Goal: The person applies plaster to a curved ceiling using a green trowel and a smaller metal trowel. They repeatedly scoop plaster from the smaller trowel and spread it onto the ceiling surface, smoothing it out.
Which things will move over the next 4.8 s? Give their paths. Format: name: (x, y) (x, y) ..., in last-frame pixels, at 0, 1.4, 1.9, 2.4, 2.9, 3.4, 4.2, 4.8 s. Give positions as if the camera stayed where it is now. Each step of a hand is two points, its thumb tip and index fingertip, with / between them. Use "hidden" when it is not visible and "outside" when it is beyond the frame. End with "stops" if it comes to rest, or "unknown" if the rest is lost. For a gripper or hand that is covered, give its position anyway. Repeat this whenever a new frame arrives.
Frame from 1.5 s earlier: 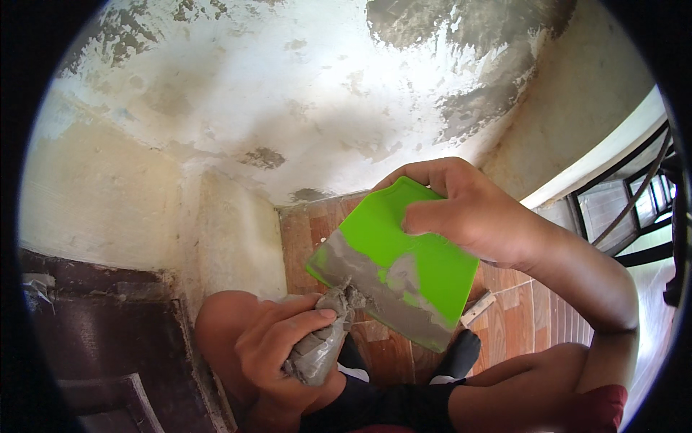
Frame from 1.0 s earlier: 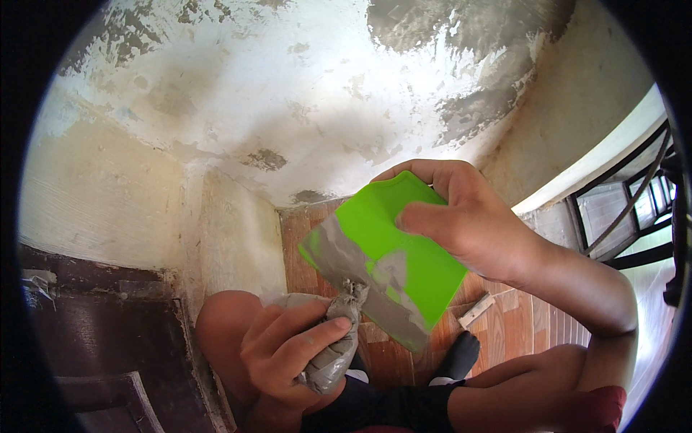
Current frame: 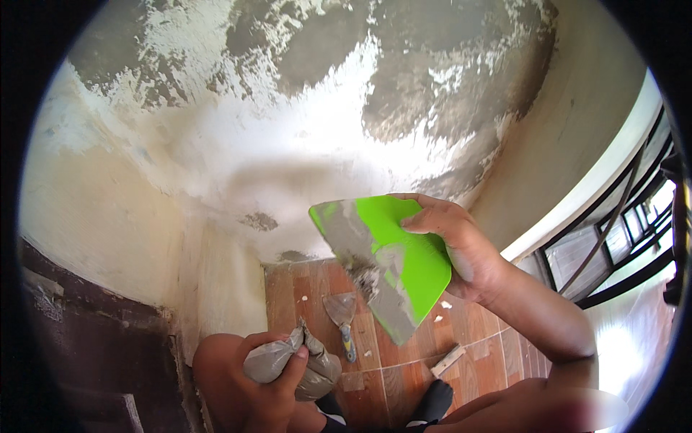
green plastic trowel: (387, 258) (343, 314) (356, 293) (340, 315) (344, 310) (380, 280) (402, 265) (435, 269)
plastic bag of grey plaster: (297, 364) (317, 418) (310, 402) (313, 400) (312, 399) (327, 377) (324, 373) (354, 376)
left hand: (300, 350)/(275, 333) outside/(337, 383) (322, 401)/(319, 365) (331, 392)/(333, 363) (326, 383)/(334, 372) (326, 349)/(319, 322) (276, 326)/(299, 320) (330, 333)/(336, 323)
right hand: (403, 219)/(376, 211) (350, 269)/(327, 238) (363, 249)/(341, 225) (347, 271)/(326, 245) (351, 265)/(330, 241) (392, 238)/(366, 217) (417, 226)/(394, 207) (457, 233)/(432, 211)

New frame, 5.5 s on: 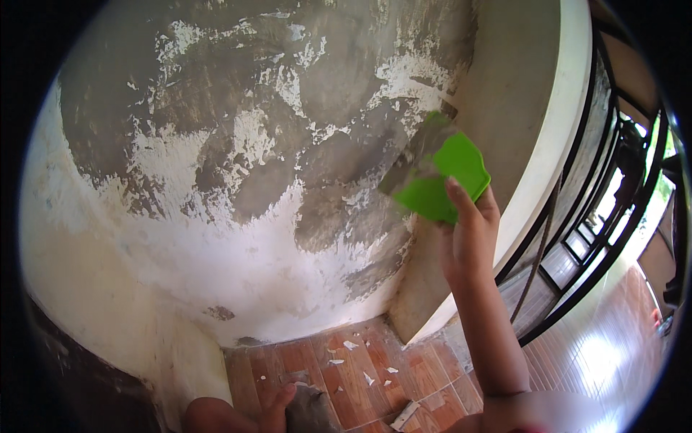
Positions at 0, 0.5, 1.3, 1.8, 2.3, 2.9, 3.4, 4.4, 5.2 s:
green plastic trowel: (436, 169) (371, 127) (435, 156) (388, 99) (325, 185) (409, 116) (336, 201) (362, 154) (421, 113)
plastic bag of grey plaster: (310, 411) (285, 401) (291, 405) (277, 395) (284, 402) (282, 407) (284, 406) (217, 403) (232, 412)
left hand: (293, 387)/(298, 379) (270, 387)/(279, 380) (259, 383)/(276, 374) (246, 378)/(262, 368) (251, 381)/(267, 368) (248, 383)/(265, 367) (229, 398)/(244, 375) (216, 417)/(225, 388) (221, 430)/(226, 400)
right hand: (452, 182)/(454, 162) (362, 163)/(349, 124) (453, 163)/(458, 143) (380, 141)/(367, 94) (340, 222)/(309, 185) (403, 157)/(392, 113) (335, 241)/(312, 208) (354, 192)/(340, 152) (415, 142)/(423, 99)

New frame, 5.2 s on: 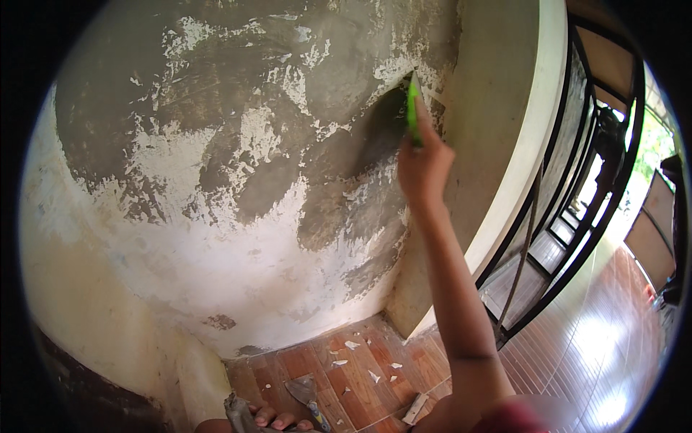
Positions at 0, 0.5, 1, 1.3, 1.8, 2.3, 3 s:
green plastic trowel: (414, 110) (304, 170) (446, 116) (397, 132) (284, 188) (428, 112) (230, 210)
plastic bag of grey plaster: (251, 420) (256, 424) (263, 429) (264, 425) (264, 424) (278, 427) (282, 426)
left hand: outside/(243, 408) (235, 425)/(246, 406) (237, 423)/(248, 410) (241, 415)/(251, 406) (241, 415)/(254, 410) (240, 431)/(253, 403) (237, 417)/(262, 395)
right hand: (409, 138)/(416, 97) (297, 210)/(283, 169) (433, 146)/(445, 99) (382, 165)/(388, 118) (284, 232)/(274, 179) (418, 145)/(433, 106) (273, 250)/(254, 192)

